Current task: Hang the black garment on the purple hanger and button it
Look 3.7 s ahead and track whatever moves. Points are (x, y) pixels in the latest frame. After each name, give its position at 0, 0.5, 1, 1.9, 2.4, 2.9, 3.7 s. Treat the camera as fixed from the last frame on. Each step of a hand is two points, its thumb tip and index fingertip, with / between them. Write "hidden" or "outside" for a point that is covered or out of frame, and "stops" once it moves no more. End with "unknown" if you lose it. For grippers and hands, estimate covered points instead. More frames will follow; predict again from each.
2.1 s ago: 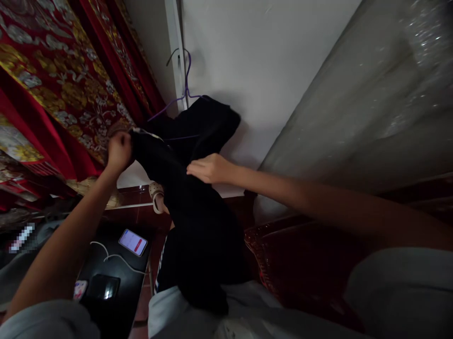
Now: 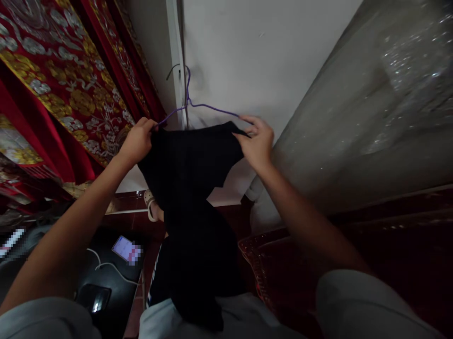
black garment: (188, 200) (205, 186) (201, 186) (177, 207) (190, 199) (200, 193) (191, 191)
purple wire hanger: (188, 105) (194, 102) (189, 105) (127, 141) (151, 126) (177, 111) (177, 111)
left hand: (157, 131)/(162, 133) (167, 131)/(172, 129) (159, 128)/(155, 131) (135, 147)/(141, 147) (158, 141)/(153, 114) (190, 197)/(190, 197) (195, 213)/(192, 211)

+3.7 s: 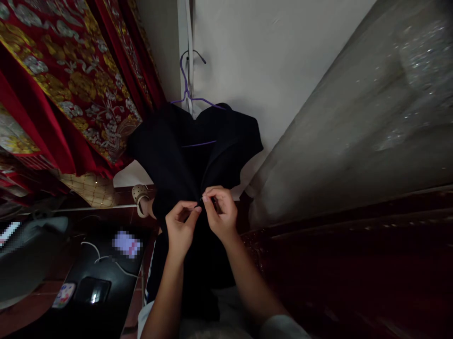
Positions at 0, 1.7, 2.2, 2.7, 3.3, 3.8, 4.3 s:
black garment: (197, 184) (200, 207) (200, 213) (190, 216) (193, 205) (206, 183) (208, 182)
left hand: (200, 207)/(197, 205) (168, 161)/(167, 167) (197, 166)/(194, 178) (159, 187)/(158, 189) (167, 129)/(169, 124) (163, 111)/(162, 117) (159, 119)/(156, 121)
right hand: (205, 200)/(205, 198) (176, 180)/(174, 164) (204, 166)/(202, 169) (202, 143)/(200, 145) (222, 138)/(223, 145) unknown

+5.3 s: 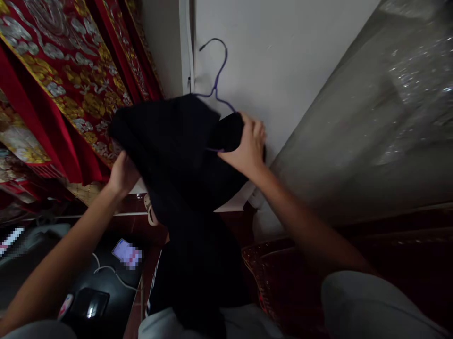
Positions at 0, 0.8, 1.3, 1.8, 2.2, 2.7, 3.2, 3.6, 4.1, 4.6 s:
black garment: (188, 193) (186, 194) (182, 193) (188, 196) (200, 191) (198, 191) (199, 192) (198, 192) (204, 196) (203, 196)
purple wire hanger: (214, 95) (199, 116) stops
left hand: (137, 142)/(150, 146) (163, 208)/(159, 207) (162, 220)/(157, 219) (182, 214)/(176, 204) (189, 212)/(191, 212) (193, 214)/(195, 216) (195, 216)/(198, 216) (197, 217)/(200, 218) (211, 203)/(210, 203) (205, 126)/(199, 130)
right hand: (215, 149)/(236, 114) (186, 193)/(188, 193) (190, 181)/(188, 197) (188, 202)/(196, 215) (188, 209)/(192, 213) (193, 209)/(194, 210) (196, 218)/(191, 215) (199, 209)/(197, 208) (190, 117)/(194, 118) (199, 132)/(195, 133)

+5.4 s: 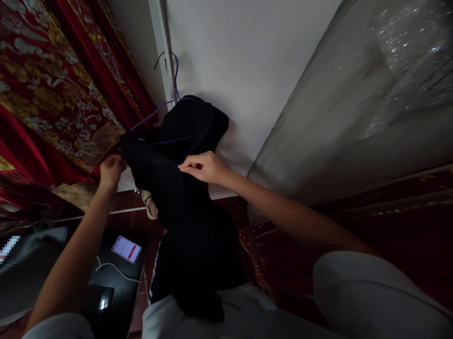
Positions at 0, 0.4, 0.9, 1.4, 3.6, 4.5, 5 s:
black garment: (188, 198) (189, 212) (188, 227) (185, 218) (197, 180) (175, 211) (184, 182)
purple wire hanger: (176, 99) (176, 99) (176, 99) (176, 99) (172, 87) (123, 150) (142, 129)
left hand: (120, 151)/(120, 160) (158, 159)/(161, 160) (179, 183)/(180, 194) (156, 192)/(152, 195) (156, 110)/(154, 88) (117, 155)/(119, 151) (174, 162)/(181, 140)
right hand: (181, 169)/(180, 171) (167, 184)/(162, 161) (178, 170)/(179, 160) (191, 139)/(196, 144) (250, 85)/(251, 101) (190, 145)/(194, 149) unknown

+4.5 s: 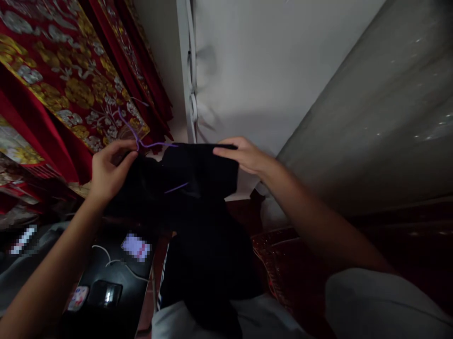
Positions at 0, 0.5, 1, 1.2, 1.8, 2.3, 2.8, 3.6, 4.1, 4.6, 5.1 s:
black garment: (195, 212) (203, 182) (206, 184) (206, 179) (204, 183) (204, 181) (203, 181) (202, 181) (208, 187) (211, 192) (201, 193)
purple wire hanger: (140, 146) (161, 124) (190, 93) stops
left hand: (136, 151)/(137, 146) (193, 159)/(202, 137) (197, 191)/(193, 193) (199, 199)/(185, 186) (211, 208)/(209, 213) (208, 206)/(209, 202) (207, 207)/(210, 208) (208, 208)/(210, 209) (211, 195)/(215, 195) (205, 112)/(199, 117) (134, 110)/(136, 120)

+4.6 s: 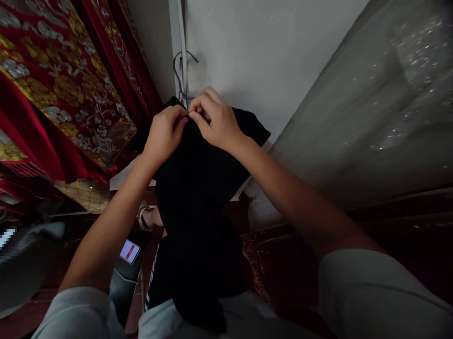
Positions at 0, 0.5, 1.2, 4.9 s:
black garment: (198, 193) (190, 195) (189, 214) (193, 193)
purple wire hanger: (182, 98) (182, 98) (182, 98) (134, 102)
left hand: (194, 117)/(189, 122) (126, 111)/(128, 121) (177, 144)/(175, 147) (134, 113)/(141, 102)
right hand: (187, 113)/(187, 113) (190, 152)/(188, 152) (178, 156)/(181, 168) (219, 181)/(237, 181)

